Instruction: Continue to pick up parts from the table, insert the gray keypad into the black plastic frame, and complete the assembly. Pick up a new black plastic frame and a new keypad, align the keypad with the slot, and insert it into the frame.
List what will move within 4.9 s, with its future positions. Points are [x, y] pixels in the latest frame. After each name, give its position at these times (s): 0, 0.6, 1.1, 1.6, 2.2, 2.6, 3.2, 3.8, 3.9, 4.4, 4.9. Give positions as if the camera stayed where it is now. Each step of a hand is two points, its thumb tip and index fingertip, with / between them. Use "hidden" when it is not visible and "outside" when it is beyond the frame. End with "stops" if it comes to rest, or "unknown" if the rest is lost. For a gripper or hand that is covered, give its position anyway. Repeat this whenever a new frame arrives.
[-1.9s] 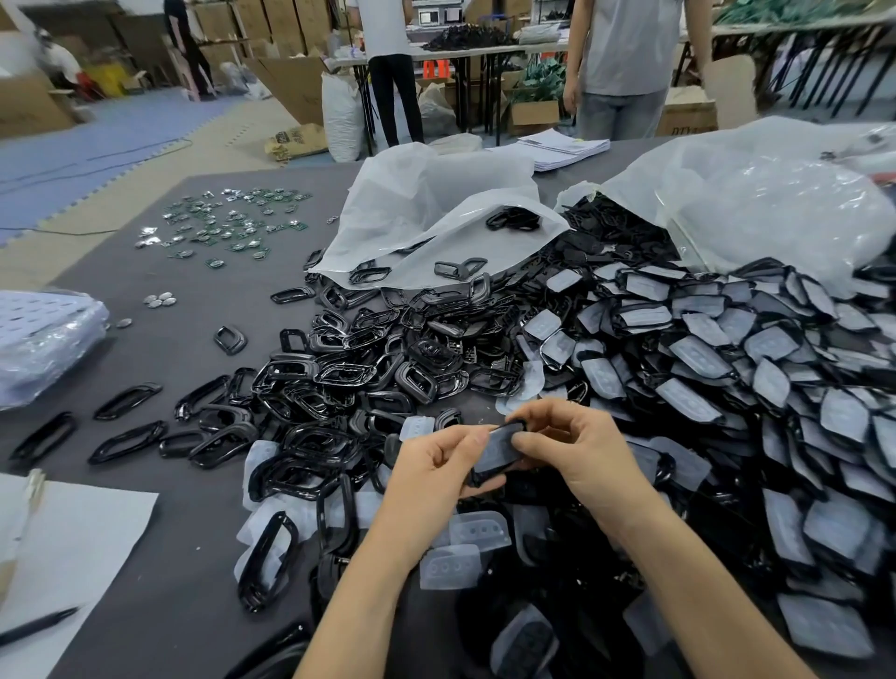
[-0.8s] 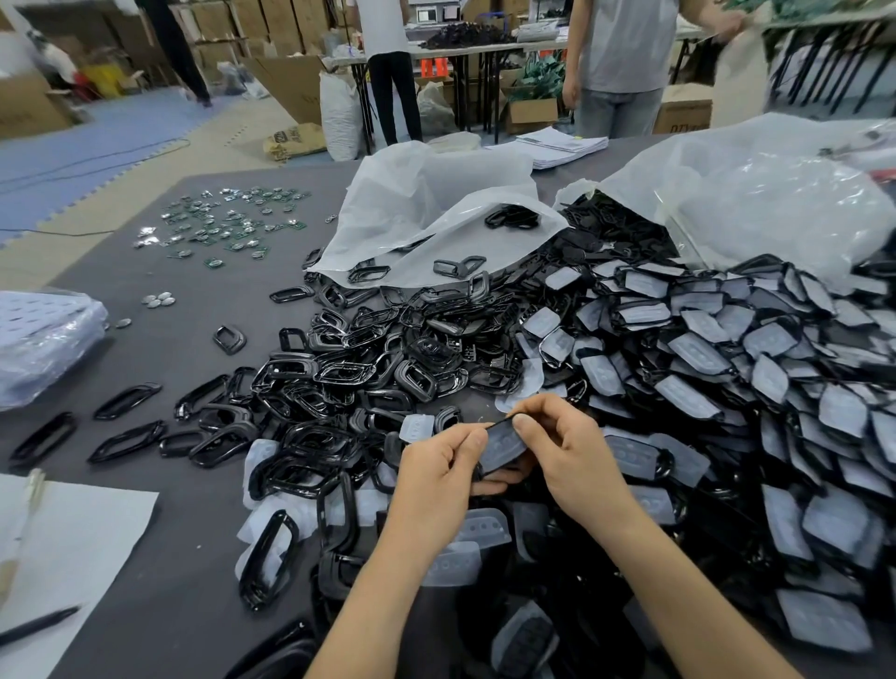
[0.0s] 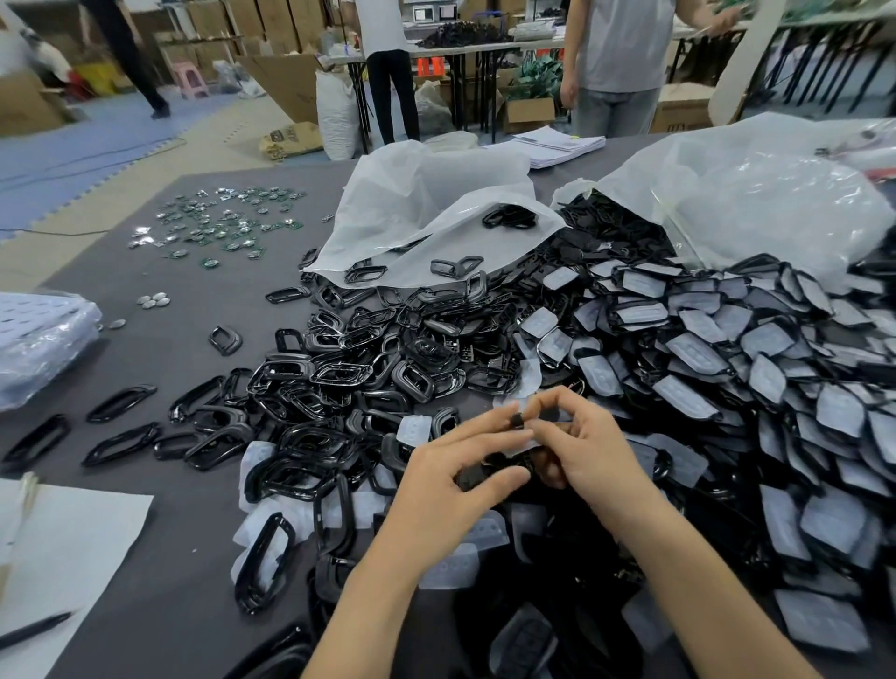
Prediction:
black key shell with gray keypad: [519, 440] [503, 434] [508, 438] [522, 428] [581, 447] [671, 473] [765, 372] [781, 386] stops
black button keypad: hidden hidden hidden hidden hidden hidden [500, 376] [573, 434] [578, 430] [656, 419] [650, 437]
left hand: [522, 466]/[535, 426] [484, 425]/[508, 416] [487, 427]/[509, 428] [496, 428]/[522, 421] [543, 475]/[580, 441] [654, 523]/[675, 498] [497, 388]/[506, 350] [562, 461]/[573, 439] [536, 443]/[550, 420] [511, 447]/[511, 447] [534, 438]/[523, 410]
right hand: [526, 425]/[525, 421] [520, 414]/[515, 423] [526, 414]/[512, 425] [545, 403]/[536, 417] [567, 424]/[574, 419] [659, 454]/[650, 446] [773, 360]/[764, 349] [571, 438]/[558, 441] [589, 437]/[577, 441] [630, 423]/[630, 436] [630, 447]/[627, 430]

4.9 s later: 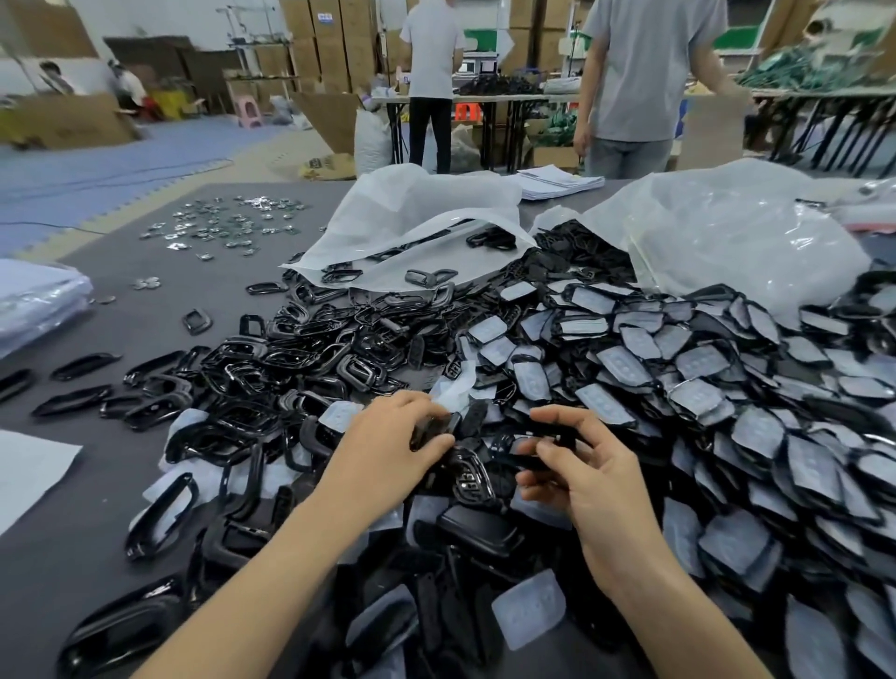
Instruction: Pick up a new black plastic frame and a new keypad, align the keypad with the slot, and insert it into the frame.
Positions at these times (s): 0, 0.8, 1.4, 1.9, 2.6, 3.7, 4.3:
black plastic frame: [437, 428] [405, 430] [461, 410] [473, 386] [463, 443] [478, 421] [466, 417]
black button keypad: [552, 434] [540, 439] [556, 440] [564, 443] [497, 453] [529, 432] [526, 429]
left hand: [453, 432]/[450, 406] [404, 411]/[411, 411] [484, 401]/[486, 416] [467, 391]/[480, 382] [456, 438]/[474, 427] [465, 451]/[474, 427] [459, 450]/[437, 420]
right hand: [536, 445]/[526, 423] [528, 443]/[514, 421] [537, 425]/[530, 439] [538, 443]/[527, 437] [494, 459]/[505, 469] [539, 433]/[537, 411] [535, 436]/[536, 405]

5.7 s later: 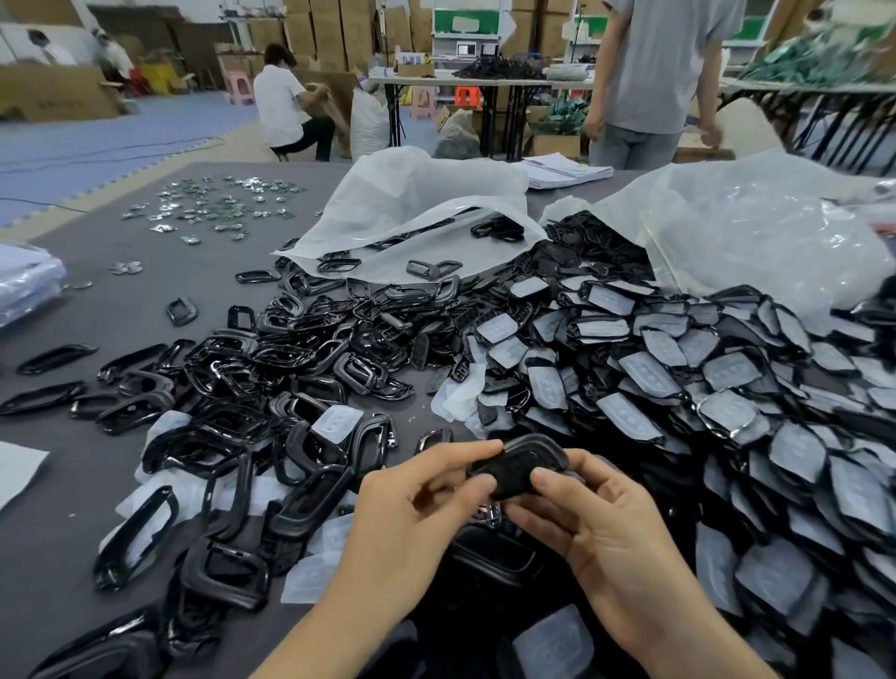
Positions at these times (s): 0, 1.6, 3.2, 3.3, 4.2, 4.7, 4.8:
black plastic frame: [515, 466] [520, 460] hidden [424, 470] [433, 486] [454, 488] [454, 482]
translucent gray keypad: [336, 423] [336, 423] hidden [375, 373] [474, 468] [491, 464] [505, 454]
left hand: [489, 483]/[507, 446] [484, 473]/[499, 483] unknown
right hand: [531, 484]/[528, 472] [540, 472]/[531, 453] [359, 396]/[337, 392] [388, 370]/[367, 343] [471, 454]/[473, 429] [479, 443]/[481, 444] [497, 435]/[500, 431]

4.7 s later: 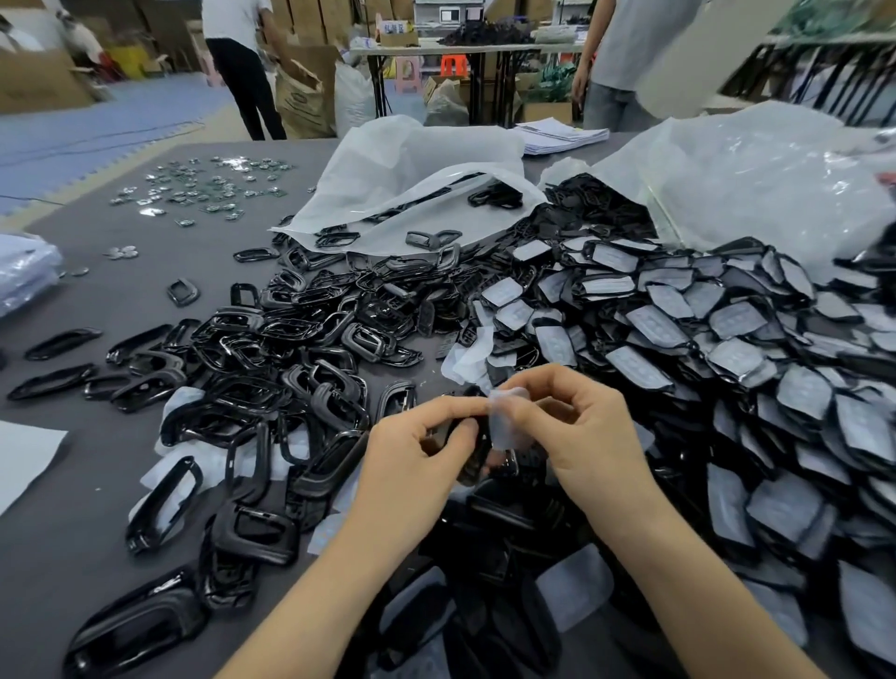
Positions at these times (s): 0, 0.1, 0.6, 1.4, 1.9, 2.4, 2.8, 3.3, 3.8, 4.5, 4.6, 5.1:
black plastic frame: [472, 442] [471, 437] [471, 414] [480, 413] [495, 418] [495, 419] [485, 421] [485, 424] [483, 421] [515, 409] [511, 416] [493, 407]
translucent gray keypad: [507, 419] [520, 408] [484, 434] [488, 425] [500, 433] [496, 418] [487, 421] [487, 424] [485, 421] [515, 403] [518, 413] hidden
left hand: [472, 418]/[507, 401] [464, 422]/[497, 386] [478, 412]/[468, 341] [485, 421]/[476, 331] [493, 423]/[490, 335] [476, 414]/[470, 349] [470, 409]/[492, 411] [467, 405]/[492, 415] [475, 412]/[492, 405] [503, 432]/[518, 373] [485, 423]/[508, 397] [466, 399]/[489, 394]
right hand: [495, 397]/[497, 398] [511, 389]/[515, 384] [482, 415]/[492, 417] [489, 405]/[509, 415] [497, 412]/[489, 408] [507, 404]/[513, 395] [495, 418]/[507, 406] [496, 421]/[510, 411] [497, 416]/[498, 402] [528, 401]/[522, 392] [526, 407]/[514, 399] [517, 391]/[500, 394]

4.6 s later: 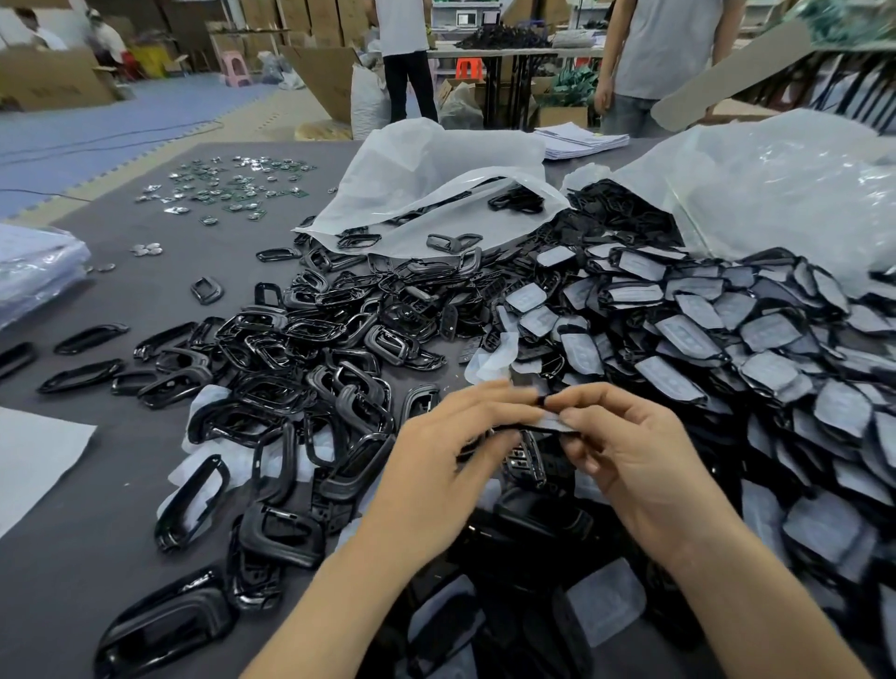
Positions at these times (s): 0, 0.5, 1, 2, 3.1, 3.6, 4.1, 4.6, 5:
black plastic frame: [540, 424] [525, 415] [523, 414] [540, 397] [554, 407] [553, 419] [529, 445] [530, 454] [515, 455]
black button keypad: hidden [526, 418] [523, 417] [541, 399] hidden hidden hidden hidden hidden
translucent gray keypad: [549, 421] hidden hidden hidden [554, 403] [553, 420] [530, 447] [532, 456] [519, 460]
left hand: [515, 431]/[539, 405] [498, 407]/[520, 402] [484, 389]/[523, 409] [517, 419]/[534, 377] [518, 423]/[541, 407] [501, 421]/[532, 401] [516, 427]/[537, 437] [518, 434]/[538, 443] [516, 432]/[521, 450]
right hand: [555, 416]/[544, 407] [552, 400]/[533, 402] [556, 399]/[541, 411] [580, 390]/[595, 380] [590, 392]/[585, 364] [568, 413]/[579, 386] [539, 423]/[541, 413] [540, 431]/[549, 419] [526, 434]/[525, 432]

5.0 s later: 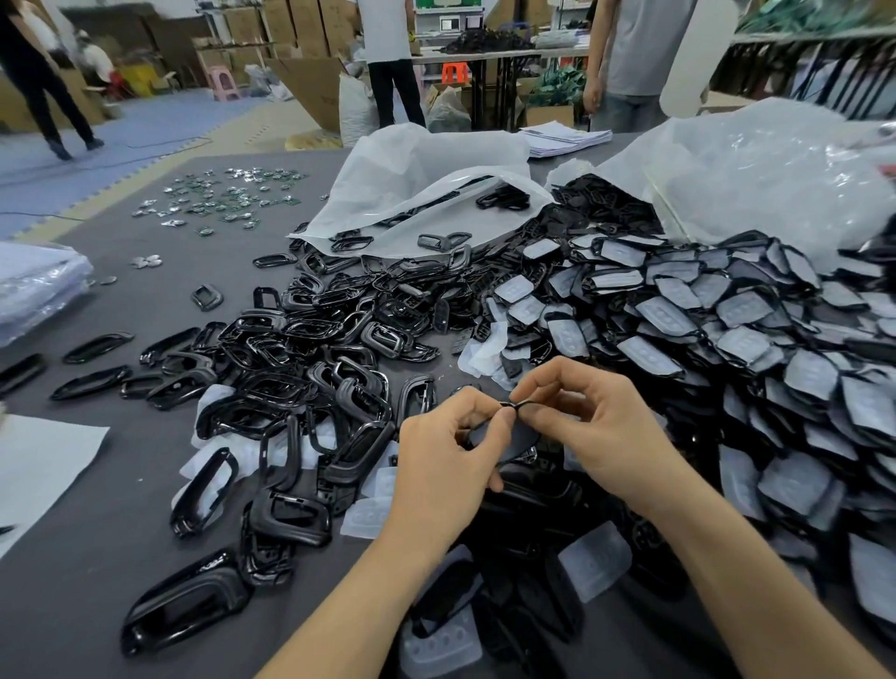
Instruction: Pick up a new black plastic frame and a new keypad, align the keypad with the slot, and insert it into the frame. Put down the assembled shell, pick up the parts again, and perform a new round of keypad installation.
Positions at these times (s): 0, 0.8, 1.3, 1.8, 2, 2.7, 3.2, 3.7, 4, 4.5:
black plastic frame: [505, 431] [719, 337] stops
translucent gray keypad: [510, 435] [719, 334] stops
black plastic frame: [416, 398] [416, 398] [424, 408] [352, 355] [336, 348] [451, 378] [494, 397] [486, 405] [486, 402] [468, 391]
black button keypad: hidden hidden hidden [431, 397] [421, 393] [531, 384] [529, 397] [529, 409] [526, 402] [511, 397]
left hand: [506, 411]/[511, 427] [439, 420]/[446, 385] [434, 431]/[423, 361] [357, 355]/[357, 324] [345, 347]/[332, 312] [464, 383]/[490, 381] [513, 414]/[535, 386] [503, 410]/[528, 399] [507, 409]/[523, 380] [487, 387]/[509, 377]
right hand: [515, 412]/[512, 408] [734, 311]/[736, 306] [474, 403]/[471, 398] [434, 337]/[418, 337] [418, 386]/[402, 383] [537, 368]/[528, 369] [536, 400]/[529, 374] [530, 407]/[531, 389] [544, 393]/[536, 389] [530, 411]/[532, 407]

